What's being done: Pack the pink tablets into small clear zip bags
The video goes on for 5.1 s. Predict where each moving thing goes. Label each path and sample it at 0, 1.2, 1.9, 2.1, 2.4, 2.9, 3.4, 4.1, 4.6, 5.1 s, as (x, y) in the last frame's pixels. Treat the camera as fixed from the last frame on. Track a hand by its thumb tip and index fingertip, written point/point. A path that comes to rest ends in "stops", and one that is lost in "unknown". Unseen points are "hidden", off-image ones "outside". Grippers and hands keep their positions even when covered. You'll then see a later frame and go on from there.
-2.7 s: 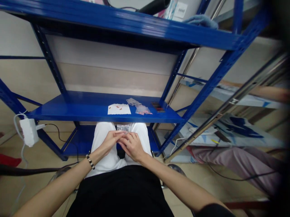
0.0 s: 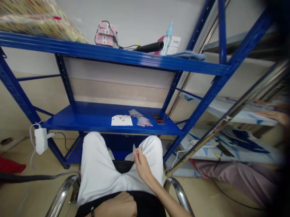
small clear zip bag: (135, 149) (126, 154) (125, 159) (125, 159) (125, 158) (125, 158) (125, 158) (125, 155) (126, 152) (128, 146)
left hand: outside (126, 154)/(123, 157) (125, 155)/(124, 159) (126, 156)/(124, 159) (127, 155)/(125, 159) (125, 154)/(123, 159) (125, 154)/(124, 158) (123, 154)/(121, 156) (122, 153)/(120, 155) (120, 142)/(122, 143)
right hand: (135, 154)/(134, 157) (126, 153)/(126, 156) (127, 154)/(126, 157) (127, 154)/(127, 156) (126, 153)/(126, 156) (125, 153)/(126, 156) (125, 153)/(126, 155) (128, 155)/(128, 155) (130, 155)/(129, 148) (133, 148)/(133, 143)

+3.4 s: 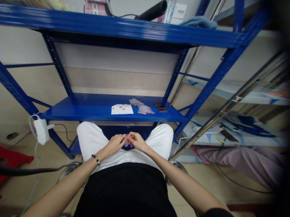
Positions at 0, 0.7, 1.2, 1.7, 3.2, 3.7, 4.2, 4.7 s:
small clear zip bag: (127, 142) (127, 140) (128, 137) (129, 131) (126, 119) (116, 99) (115, 102) (112, 103)
left hand: (127, 138)/(126, 143) (125, 139)/(123, 141) (124, 138)/(122, 140) (121, 128)/(123, 129) (125, 125)/(125, 125) (116, 104)/(115, 104) (113, 106)/(113, 105) (111, 106)/(110, 106)
right hand: (127, 137)/(128, 139) (129, 140)/(130, 140) (132, 139)/(131, 134) (134, 132)/(134, 128) (130, 114)/(132, 111) (134, 136)/(135, 132) (134, 139)/(134, 134) (133, 141)/(133, 137)

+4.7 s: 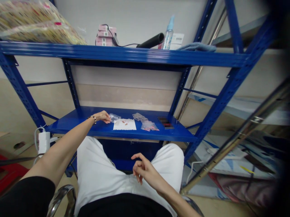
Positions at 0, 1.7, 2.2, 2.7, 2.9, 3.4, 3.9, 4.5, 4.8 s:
small clear zip bag: (115, 118) (121, 116) (121, 112) (138, 113) (138, 113) (138, 115) (138, 115) hidden hidden
small clear zip bag: hidden (149, 125) (149, 125) (149, 125) (149, 125) (147, 125) (137, 134) (128, 152) (126, 158)
left hand: (113, 122)/(111, 121) (123, 115)/(120, 116) (120, 109)/(118, 110) (138, 108)/(137, 109) (141, 108)/(140, 107) (141, 121)/(146, 119) (125, 147)/(127, 140) (126, 152)/(124, 155) (127, 155)/(127, 158)
right hand: (133, 166)/(133, 159) (132, 163)/(131, 165) (134, 164)/(133, 166) (135, 166)/(132, 167) (138, 159)/(135, 159) (150, 124)/(151, 124) (141, 134)/(139, 136) (138, 146)/(136, 146) (127, 155)/(128, 155)

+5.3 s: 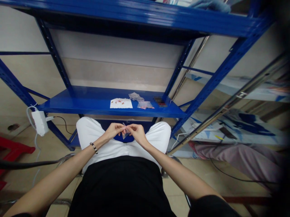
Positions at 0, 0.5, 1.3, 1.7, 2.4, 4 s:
small clear zip bag: (125, 131) (124, 132) (126, 130) (129, 126) (128, 124) hidden
right hand: (127, 127)/(125, 128) (125, 129)/(125, 130) (131, 130)/(130, 130) (131, 126)/(130, 125) (133, 122)/(134, 117) (134, 124)/(134, 120)

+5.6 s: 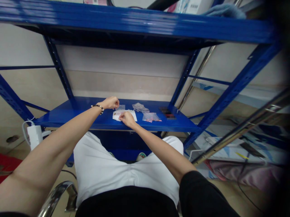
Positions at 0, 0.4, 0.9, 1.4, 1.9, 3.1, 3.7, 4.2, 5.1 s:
right hand: (120, 118)/(119, 118) (120, 118)/(118, 118) (121, 119)/(119, 119) (120, 118)/(121, 119) (122, 117)/(121, 118) (123, 110)/(123, 110) (121, 114)/(120, 114) (117, 116)/(117, 116) (121, 111)/(122, 110)

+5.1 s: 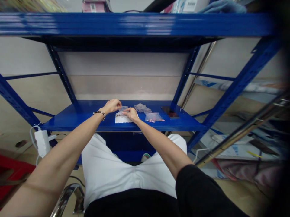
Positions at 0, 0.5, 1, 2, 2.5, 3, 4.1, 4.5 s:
small clear zip bag: (123, 110) (124, 109) (123, 106) (132, 113) (143, 106) (142, 107) hidden hidden
small clear zip bag: hidden hidden hidden hidden (152, 117) (152, 118) (135, 134) (135, 152)
left hand: (121, 108)/(121, 109) (122, 107)/(122, 107) (119, 104)/(119, 105) (125, 145)/(121, 155) (129, 148)/(124, 157) (131, 158)/(126, 167) (127, 143)/(131, 142) (133, 152)/(133, 155)

